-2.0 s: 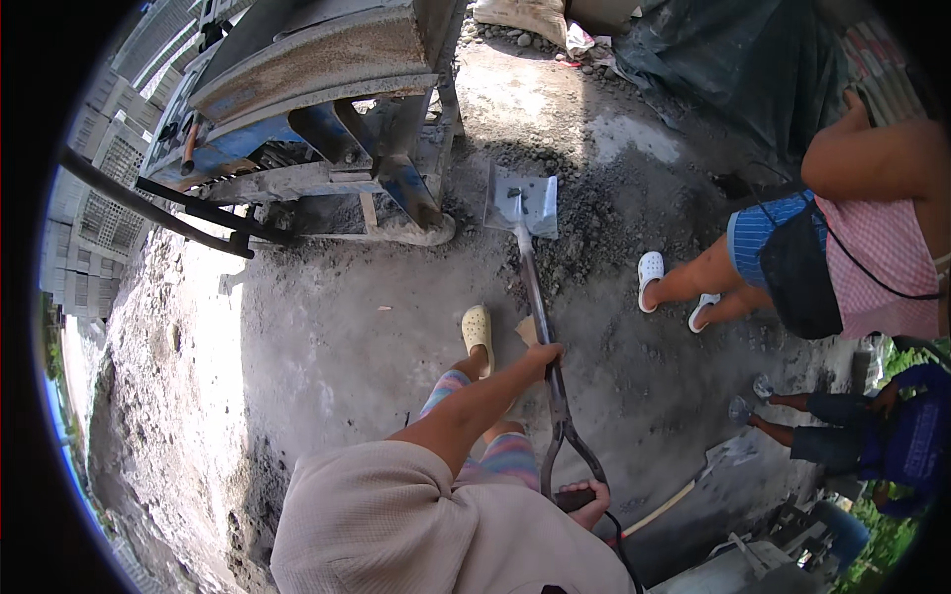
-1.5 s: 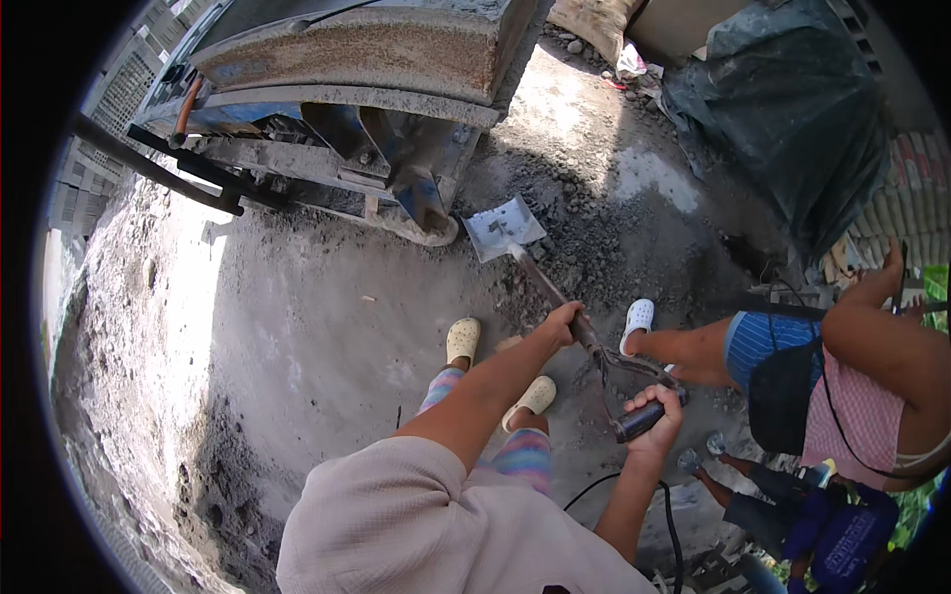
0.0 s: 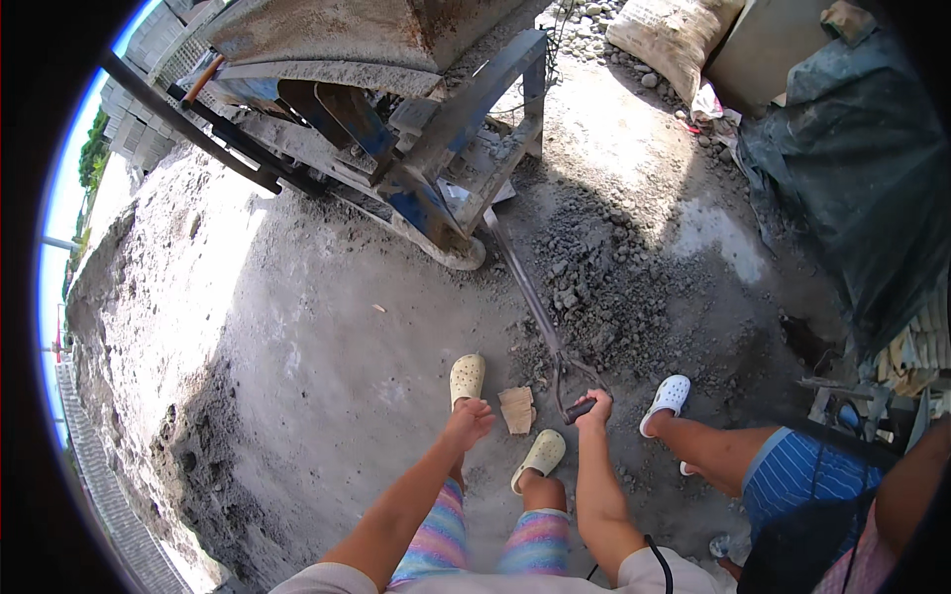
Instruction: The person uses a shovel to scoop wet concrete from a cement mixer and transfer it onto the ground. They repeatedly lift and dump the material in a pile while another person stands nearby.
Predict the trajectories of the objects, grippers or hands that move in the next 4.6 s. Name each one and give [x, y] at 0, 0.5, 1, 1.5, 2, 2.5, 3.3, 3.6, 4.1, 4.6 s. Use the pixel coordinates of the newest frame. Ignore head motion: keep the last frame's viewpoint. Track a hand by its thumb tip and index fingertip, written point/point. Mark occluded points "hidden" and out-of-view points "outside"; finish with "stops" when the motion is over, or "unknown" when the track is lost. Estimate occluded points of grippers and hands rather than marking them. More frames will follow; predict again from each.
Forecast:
metal shovel with dark D-handle: [529, 294] [558, 378] [549, 425] [403, 423] [284, 289] [261, 199] [293, 223] [307, 220] [337, 209] [336, 207]
left hand: [482, 403]/[482, 402] [573, 382]/[579, 394] [580, 474]/[573, 474] [433, 445]/[430, 448] [337, 297]/[334, 304] [314, 210]/[316, 215] [318, 313]/[325, 319] [339, 415]/[330, 404] stops
right hand: [592, 393]/[594, 396] [621, 550]/[616, 553] outside outside [288, 429]/[290, 434] [227, 223]/[230, 229] [319, 300]/[316, 310] [353, 270]/[353, 279] [388, 267]/[389, 273] [376, 265]/[376, 271]

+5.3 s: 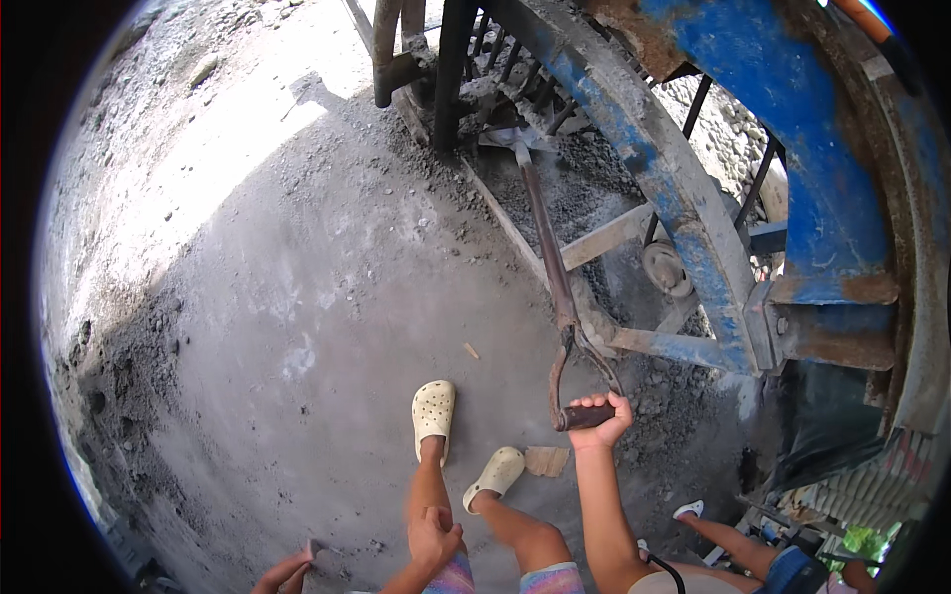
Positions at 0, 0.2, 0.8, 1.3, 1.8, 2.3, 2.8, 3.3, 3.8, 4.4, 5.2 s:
metal shovel with dark D-handle: [551, 252] [558, 233] [542, 250] [587, 256] [539, 329] [432, 322] [405, 259] [528, 223] [523, 271] [491, 316] [373, 473]
left hand: [460, 527]/[445, 515] [460, 520]/[445, 510] [441, 527]/[428, 517] [441, 528]/[428, 518] [440, 522]/[426, 516] [352, 491]/[358, 490] [259, 394]/[253, 425] [447, 295]/[446, 311] [444, 333]/[440, 338] [486, 351]/[480, 353] [368, 500]/[361, 503]
right hand: [615, 396]/[608, 404] [627, 375]/[619, 384] [593, 391]/[592, 392] [665, 386]/[661, 393] [578, 502]/[563, 504] [419, 575]/[402, 561] [320, 538]/[304, 516] [478, 375]/[475, 371] [488, 420]/[473, 415] [441, 515]/[425, 512] outside

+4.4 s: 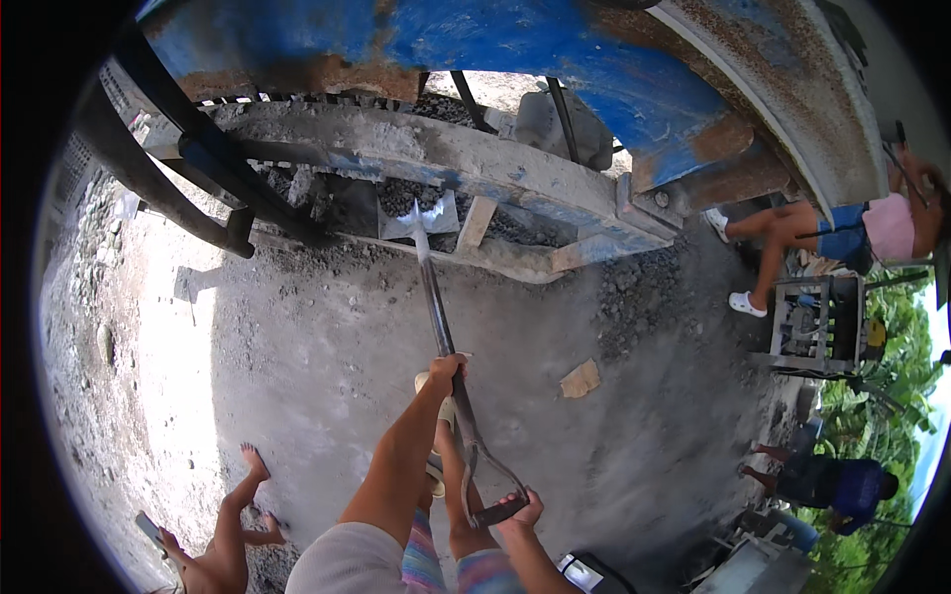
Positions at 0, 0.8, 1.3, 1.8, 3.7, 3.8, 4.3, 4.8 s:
metal shovel with dark D-handle: [443, 334] [464, 501] [575, 519] [767, 477] [744, 544] [732, 550] outside outside
left hand: [461, 357]/[458, 362] [480, 516]/[477, 522] [560, 551]/[557, 551] [740, 452]/[736, 455] [592, 331]/[579, 337] [594, 335]/[582, 339] [590, 378]/[581, 379] outside/[656, 575]
right hand: [528, 487]/[516, 495] outside outside [751, 574]/[750, 579] outside outside outside outside

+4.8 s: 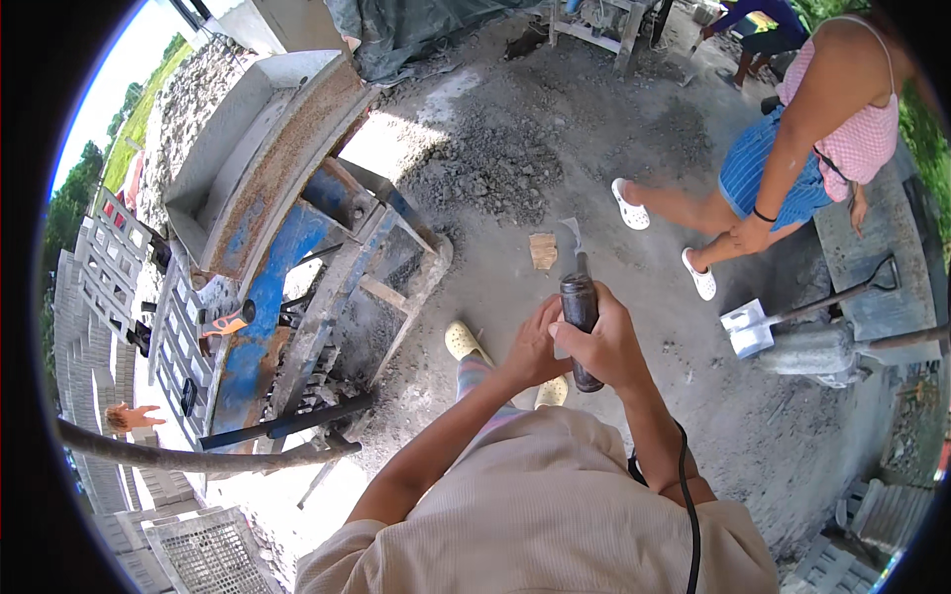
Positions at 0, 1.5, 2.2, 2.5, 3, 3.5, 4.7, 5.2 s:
metal shovel with dark D-handle: [580, 282] [500, 228] [570, 222] [550, 214] [544, 206] [538, 214] [654, 65] [587, 84]
long flat metal bar: hidden [799, 317] [838, 372] [851, 394] [853, 564] hidden [834, 387] [849, 380]
left hand: [568, 344]/[563, 305] [524, 236]/[517, 226] [580, 221]/[578, 212] [558, 212]/[555, 203] [553, 214]/[551, 204] [545, 218]/[543, 207] [682, 66]/[666, 56] [595, 52]/[588, 63]
right hand: [558, 326]/[570, 305] [751, 488]/[731, 496] [925, 292]/[914, 328] [845, 478]/[825, 503] [786, 553]/[767, 534] outside [747, 406]/[719, 394] [795, 400]/[774, 386]

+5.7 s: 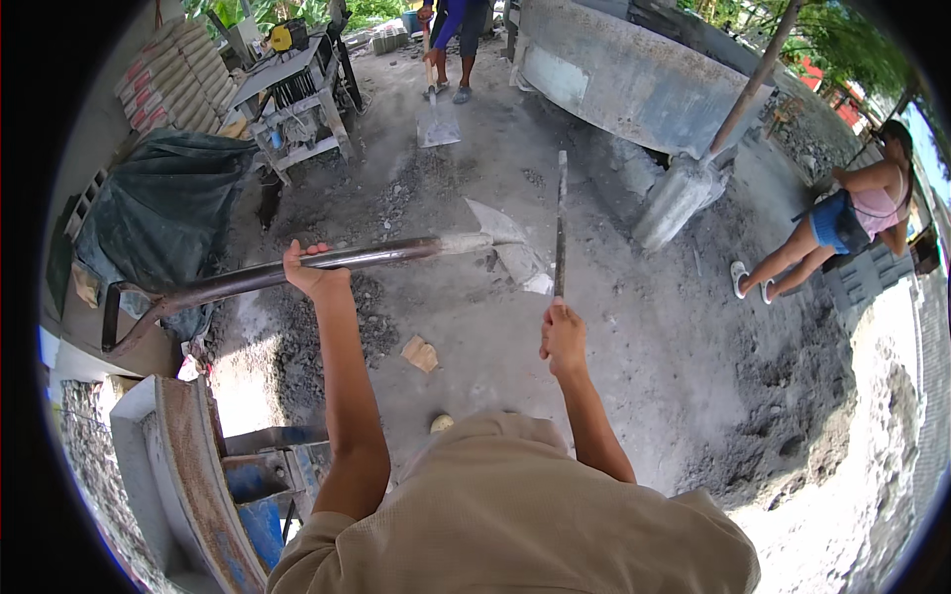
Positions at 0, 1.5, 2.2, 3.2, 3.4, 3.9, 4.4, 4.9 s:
metal shovel with dark D-handle: [327, 263] [359, 241] [342, 270] [279, 309] [297, 307] [302, 330] [293, 410] [303, 442]
long flat metal bar: [562, 245] [637, 311] [667, 270] [647, 286] [656, 314] [639, 356] [644, 415] [575, 324]
left hand: [291, 243]/[299, 257] [345, 195]/[334, 214] [258, 286]/[289, 282] [207, 312]/[233, 319] [223, 306]/[252, 313] [243, 361]/[271, 327] [221, 522]/[218, 470] [249, 538]/[242, 489]
right hand: [558, 300]/[547, 322] [634, 338]/[626, 351] [596, 294]/[585, 300] [624, 295]/[616, 297] [590, 300]/[580, 300] [625, 366]/[620, 371] [632, 422]/[633, 426] [595, 375]/[592, 390]

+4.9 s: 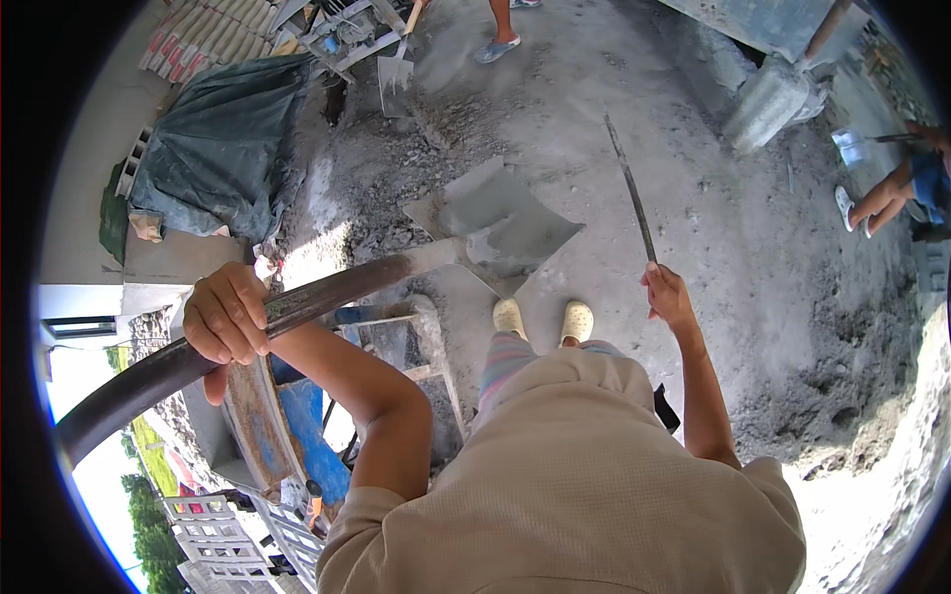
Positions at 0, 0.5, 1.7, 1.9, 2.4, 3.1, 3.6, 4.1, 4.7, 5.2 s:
metal shovel with dark D-handle: [285, 309] [274, 322] [228, 338] [228, 347] [234, 320] [331, 306] [392, 331] [407, 321] [464, 336] [468, 349]
long flat metal bar: [636, 205] [503, 285] [405, 272] [395, 271] [490, 302] [610, 298] [784, 212] [684, 225] [641, 254] [739, 328]
left hand: [224, 404]/[220, 357] [216, 404]/[217, 361] [199, 410]/[196, 375] [198, 420]/[194, 387] [205, 340]/[200, 320] [328, 288]/[317, 286] [354, 330]/[365, 325] [406, 298]/[406, 298] [472, 309]/[440, 307] [422, 337]/[432, 342]
right hand: [653, 267]/[649, 284] [606, 335]/[591, 312] [496, 317]/[468, 296] [474, 321]/[450, 302] [536, 351]/[535, 354] [638, 338]/[636, 344] [746, 222]/[744, 224] [683, 251]/[685, 256] [640, 311]/[639, 313] [725, 333]/[724, 333]

